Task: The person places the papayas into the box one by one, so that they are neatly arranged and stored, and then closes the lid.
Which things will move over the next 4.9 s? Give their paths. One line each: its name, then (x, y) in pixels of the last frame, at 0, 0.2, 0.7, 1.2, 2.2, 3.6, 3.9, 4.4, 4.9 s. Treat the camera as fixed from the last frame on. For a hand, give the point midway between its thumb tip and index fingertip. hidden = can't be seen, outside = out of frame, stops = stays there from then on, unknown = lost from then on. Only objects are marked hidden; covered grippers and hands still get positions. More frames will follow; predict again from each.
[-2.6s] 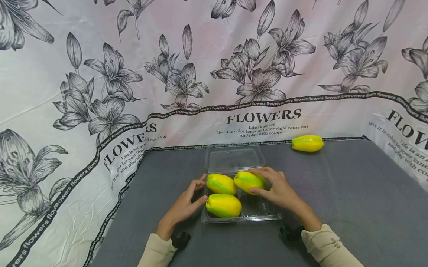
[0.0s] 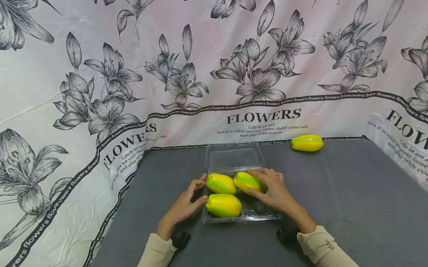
right hand: (250, 181) (250, 180) (251, 179) (255, 174) (267, 166) (289, 161) (294, 160) (300, 156) (305, 151)

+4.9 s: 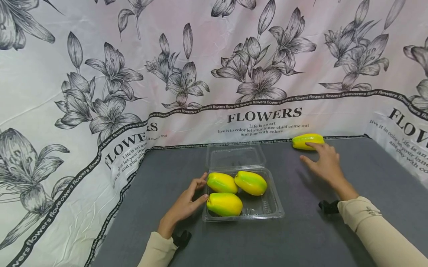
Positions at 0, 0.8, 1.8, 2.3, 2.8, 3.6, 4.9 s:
yellow-green papaya: (308, 142) (308, 142) (306, 141) (306, 142) (306, 143) (308, 145) (303, 149)
right hand: (306, 150) (311, 144) (309, 138) (307, 138) (310, 140) (310, 142) (304, 147)

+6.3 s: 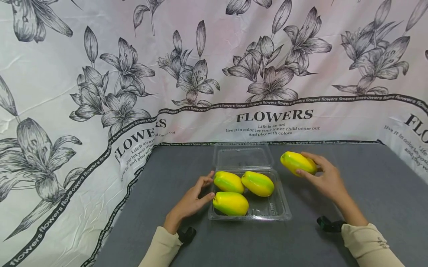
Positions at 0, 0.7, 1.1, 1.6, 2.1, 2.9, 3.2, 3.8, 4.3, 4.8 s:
yellow-green papaya: (298, 163) (292, 167) (285, 170) (278, 174) (270, 183) (262, 198) (262, 199) (262, 203) stops
right hand: (302, 162) (296, 165) (288, 167) (282, 171) (273, 180) (264, 196) (263, 197) (264, 201) (265, 197) (275, 177)

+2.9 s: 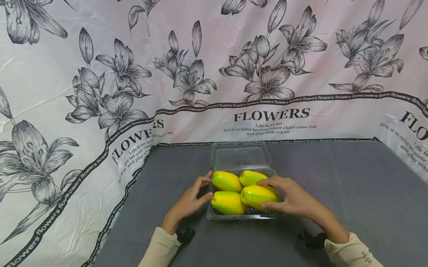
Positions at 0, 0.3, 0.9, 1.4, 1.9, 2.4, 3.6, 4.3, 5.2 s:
right hand: (262, 195) (261, 196) (262, 200) (262, 195) (272, 176) (276, 161) (268, 153) (269, 145) (276, 152)

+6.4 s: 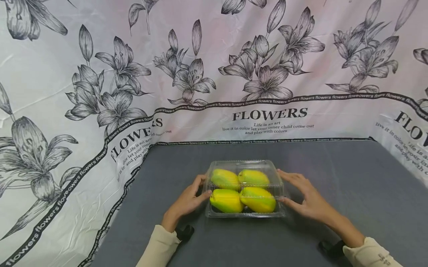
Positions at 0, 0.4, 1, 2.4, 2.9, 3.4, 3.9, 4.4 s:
yellow-green papaya: (254, 179) (254, 179) (254, 179) (255, 176) (253, 172) (253, 169) (255, 165) (256, 163)
yellow-green papaya: (257, 200) (257, 200) (257, 200) (257, 196) (257, 190) (257, 188) (258, 184) (259, 181)
clear plastic clamshell box: (245, 189) (245, 190) (246, 190) (244, 187) (243, 182) (243, 178) (245, 175) (246, 172)
left hand: (215, 185) (215, 185) (213, 183) (215, 193) (215, 200) (216, 198) (217, 192) (218, 185)
right hand: (280, 185) (281, 189) (284, 187) (282, 190) (280, 194) (279, 195) (280, 192) (281, 190)

